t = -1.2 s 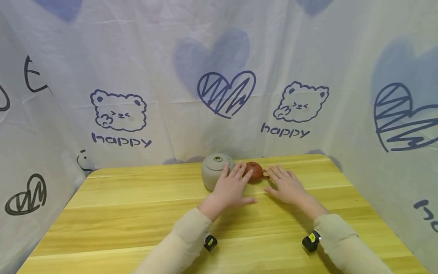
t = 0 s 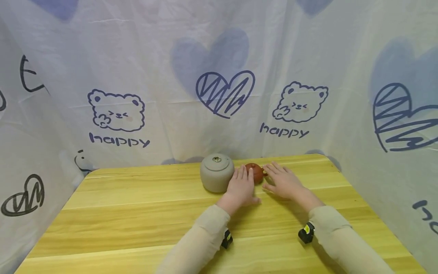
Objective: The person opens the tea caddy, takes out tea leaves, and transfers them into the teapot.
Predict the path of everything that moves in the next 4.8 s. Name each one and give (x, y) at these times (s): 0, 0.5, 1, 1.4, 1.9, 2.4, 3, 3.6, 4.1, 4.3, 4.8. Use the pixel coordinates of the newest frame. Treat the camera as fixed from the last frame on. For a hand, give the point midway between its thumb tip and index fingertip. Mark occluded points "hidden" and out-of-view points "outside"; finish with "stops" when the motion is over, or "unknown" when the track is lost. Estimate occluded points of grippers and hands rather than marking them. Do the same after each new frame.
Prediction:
red clay teapot: (256, 175) (258, 177) (260, 184) (261, 190) (261, 198) (262, 206) stops
red clay teapot lid: (254, 167) (256, 169) (260, 175) (260, 181) (260, 189) (262, 196) (261, 200) (260, 200) (260, 200) (260, 200) (264, 197)

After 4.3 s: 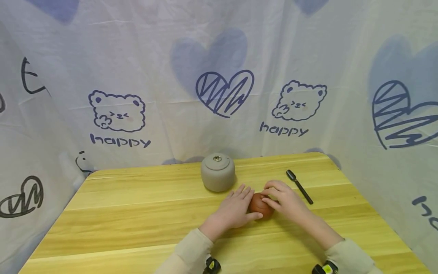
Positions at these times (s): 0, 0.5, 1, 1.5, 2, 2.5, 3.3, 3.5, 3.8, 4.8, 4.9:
red clay teapot lid: (260, 199) (264, 196) (278, 191) (290, 197) (293, 204) stops
right hand: (259, 195) (263, 191) (276, 186) (287, 192) (288, 198) (289, 199) (285, 188) (278, 185) (265, 181) (230, 171) (228, 170)

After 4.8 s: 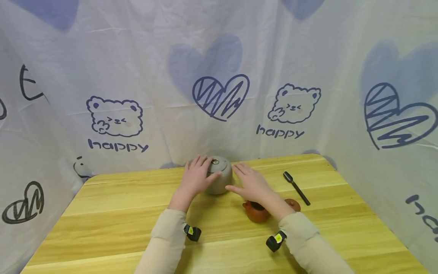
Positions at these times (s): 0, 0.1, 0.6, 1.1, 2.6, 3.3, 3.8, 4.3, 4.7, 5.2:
gray tea caddy lid: (216, 164) (216, 164) (215, 164) (215, 163) (214, 162) (212, 157) (198, 159) (186, 168) (184, 178) (188, 189)
left hand: (216, 163) (215, 163) (213, 161) (213, 162) (213, 161) (211, 158) (198, 160) (186, 167) (184, 176) (187, 184)

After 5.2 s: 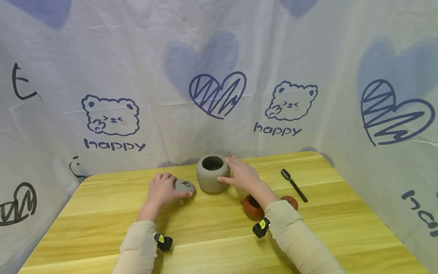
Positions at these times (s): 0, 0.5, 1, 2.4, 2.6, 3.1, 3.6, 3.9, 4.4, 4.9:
gray tea caddy lid: (185, 187) (184, 190) (184, 191) (174, 191) stops
left hand: (184, 183) (184, 187) (183, 189) (196, 166) (202, 164) (208, 160) unknown

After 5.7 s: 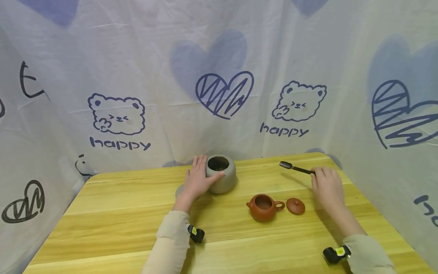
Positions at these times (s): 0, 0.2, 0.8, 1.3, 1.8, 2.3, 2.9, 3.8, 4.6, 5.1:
black tea scoop: (299, 169) (295, 165) (275, 156) (252, 155) (234, 159) (230, 161) stops
right hand: (306, 171) (303, 166) (284, 156) (262, 153) (243, 154) (234, 156) (231, 159) (223, 165) (225, 161) (232, 156)

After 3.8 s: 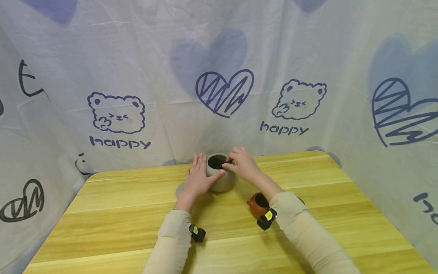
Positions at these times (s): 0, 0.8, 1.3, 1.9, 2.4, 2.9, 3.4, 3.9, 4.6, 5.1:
black tea scoop: (229, 161) (231, 160) (230, 159) (234, 158) (234, 159) (236, 156) (248, 155) (266, 162) (286, 181) (285, 194)
scoopful of dark tea leaves: hidden hidden (217, 165) (218, 162) (218, 161) (220, 159) (232, 156) (248, 162) (267, 181) (267, 196)
right hand: (223, 163) (225, 160) (232, 154) (239, 155) (240, 156) (242, 153) (256, 152) (276, 160) (295, 178) (293, 189)

